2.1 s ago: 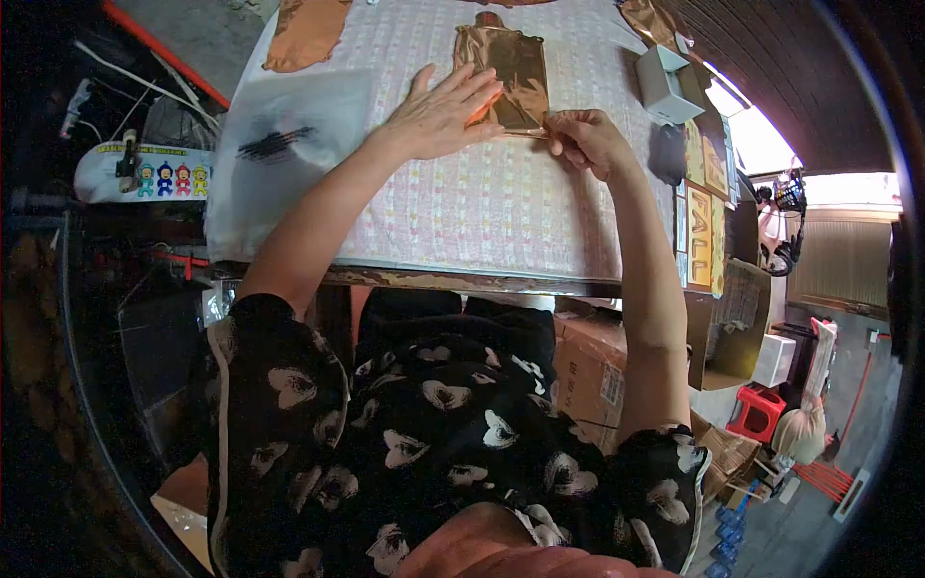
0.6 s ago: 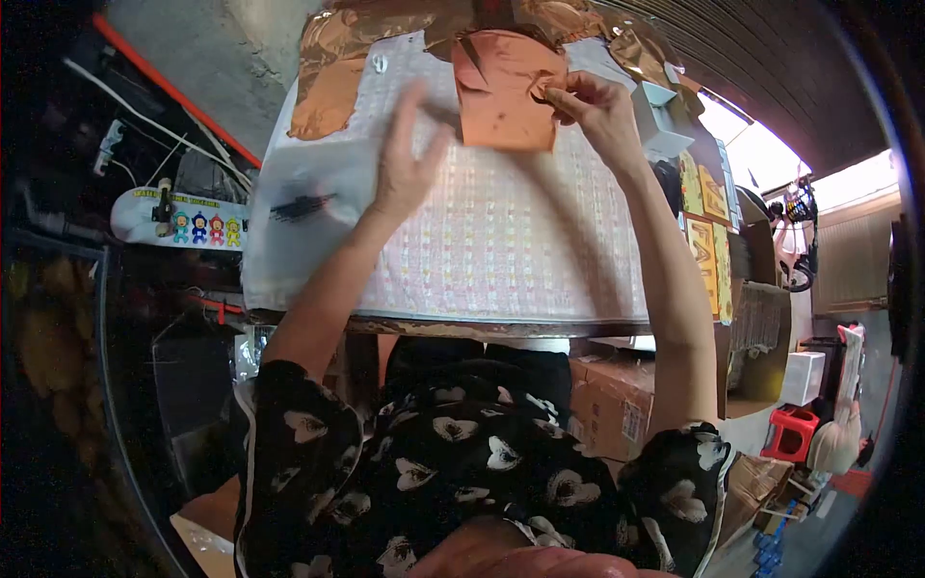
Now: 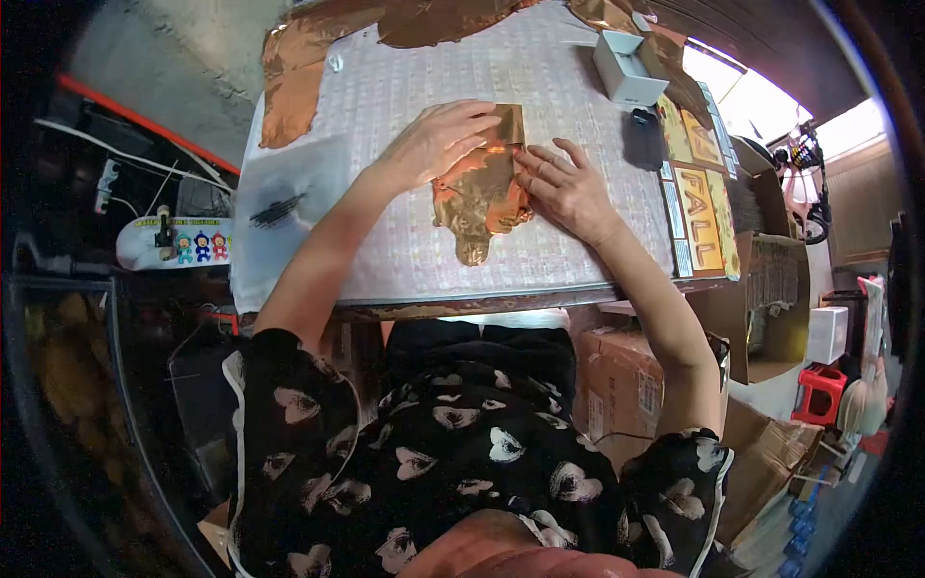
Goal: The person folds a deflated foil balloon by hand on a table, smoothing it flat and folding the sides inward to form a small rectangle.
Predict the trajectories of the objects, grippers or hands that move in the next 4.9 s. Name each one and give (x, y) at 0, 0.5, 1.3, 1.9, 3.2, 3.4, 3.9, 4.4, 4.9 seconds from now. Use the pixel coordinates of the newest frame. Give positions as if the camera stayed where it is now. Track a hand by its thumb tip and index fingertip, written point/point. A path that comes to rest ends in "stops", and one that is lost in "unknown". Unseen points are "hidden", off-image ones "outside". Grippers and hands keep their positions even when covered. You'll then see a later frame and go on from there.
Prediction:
left hand: (479, 140)/(494, 120) (494, 147)/(508, 134) (482, 144)/(494, 115) (433, 112)/(440, 102) (435, 111)/(434, 108) (434, 111)/(434, 108) (456, 142)/(464, 110) stops
right hand: (535, 193)/(521, 174) (537, 182)/(524, 152) (481, 135)/(506, 104) (476, 145)/(501, 111) (466, 154)/(478, 115) (466, 154)/(476, 115) (463, 152)/(476, 113) (515, 132)/(520, 101) (558, 141)/(529, 123)

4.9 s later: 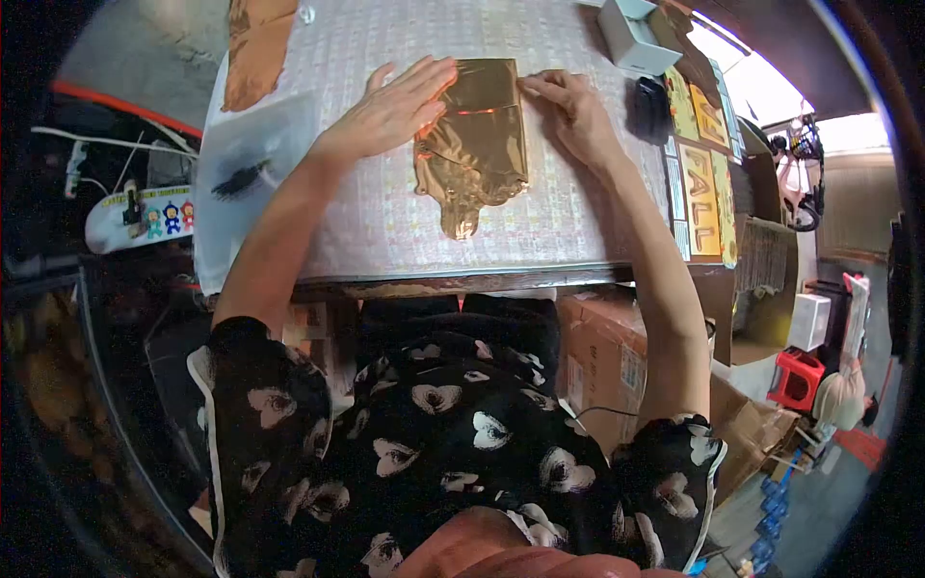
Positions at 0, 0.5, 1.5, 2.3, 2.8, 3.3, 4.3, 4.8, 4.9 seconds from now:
right hand: (555, 104)/(524, 81) (536, 100)/(520, 79) (540, 72)/(530, 46) (521, 102)/(529, 69) (525, 125)/(505, 108) (526, 129)/(505, 110) (522, 126)/(509, 110) (531, 126)/(512, 108) (537, 125)/(516, 104)

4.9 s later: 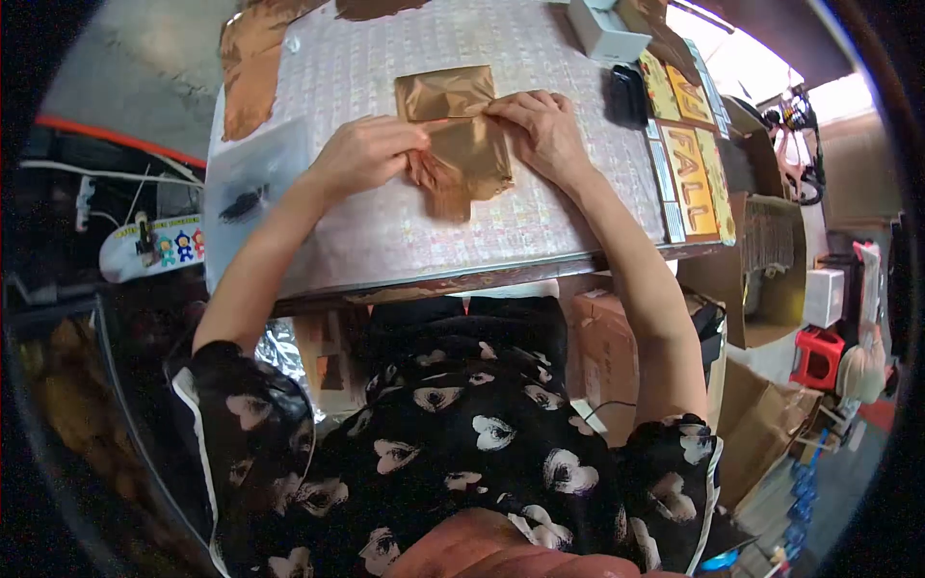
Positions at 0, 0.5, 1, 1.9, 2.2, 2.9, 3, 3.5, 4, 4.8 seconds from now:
copper foil balloon: (455, 137) (457, 117) (448, 137) (440, 108) (444, 100) (442, 102) (442, 104) (437, 105) (432, 105) (431, 99)
left hand: (407, 160)/(423, 149) (400, 146)/(416, 135) (400, 157)/(416, 134) (404, 145)/(402, 138) (403, 138)/(398, 136) (411, 129)/(396, 140) (411, 132)/(396, 143) (409, 132)/(394, 142) (404, 133)/(394, 139) (434, 132)/(439, 93)
right hand: (515, 125)/(492, 107) (511, 128)/(506, 114) (505, 140)/(491, 115) (499, 129)/(492, 105) (493, 125)/(493, 110) (496, 127)/(508, 86) (476, 148)/(483, 91) (446, 147)/(467, 93) (447, 144)/(468, 93) (447, 125)/(459, 79)

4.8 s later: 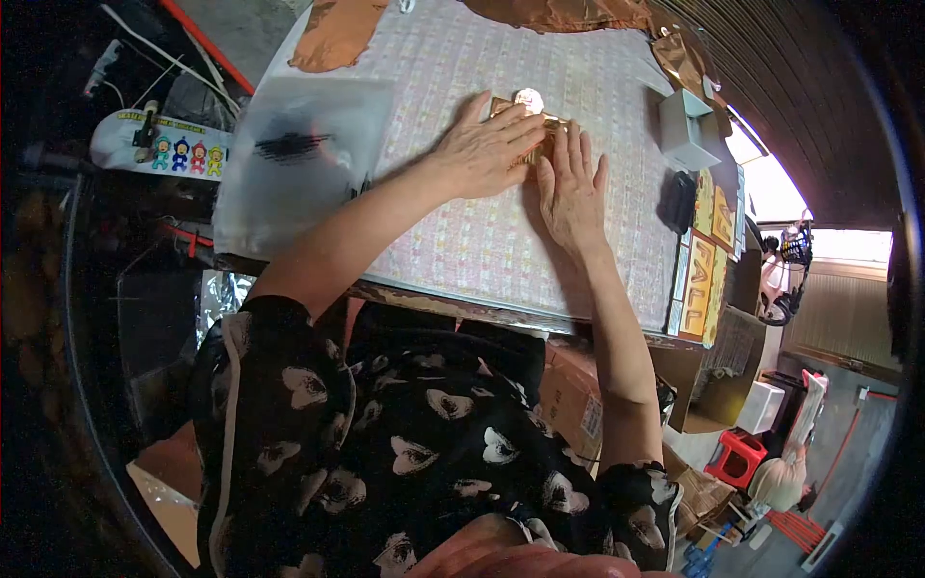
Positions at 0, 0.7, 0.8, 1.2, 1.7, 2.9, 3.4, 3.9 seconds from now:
copper foil balloon: (532, 133) (525, 140) (526, 139) (528, 139) (537, 145) (543, 148) (531, 141) (540, 145)
left hand: (521, 164)/(539, 129) (497, 119)/(507, 90) (491, 105)/(490, 71) (502, 158)/(490, 93) (538, 131)/(538, 106) (550, 127)/(542, 123) (531, 123)/(513, 112) (521, 153)/(536, 119)

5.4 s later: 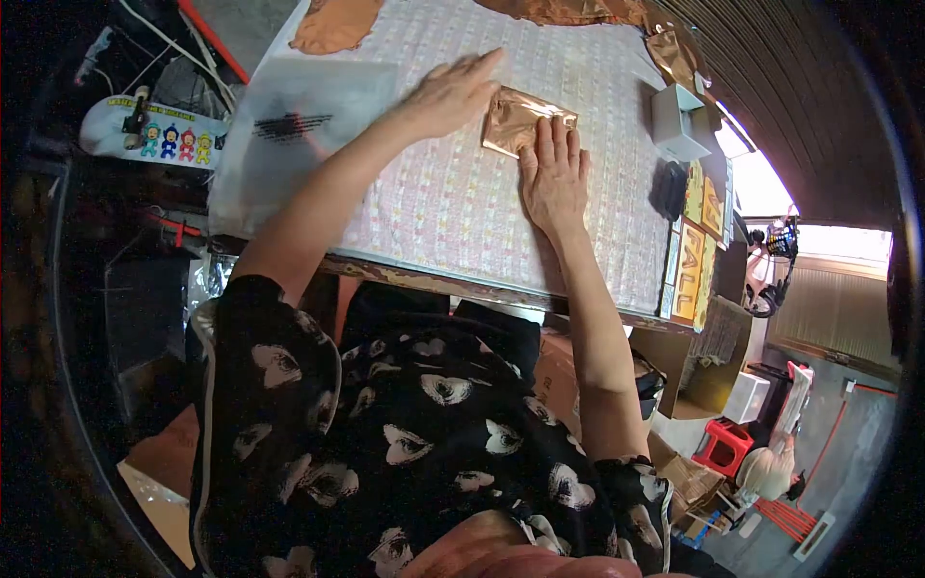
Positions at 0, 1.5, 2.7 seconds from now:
copper foil balloon: (526, 124) (544, 129) (539, 171)
left hand: (499, 92)/(501, 56) (517, 148)/(531, 111) (554, 136)/(556, 91)
right hand: (522, 150)/(548, 120) (520, 169)/(532, 134) (574, 183)/(561, 174)

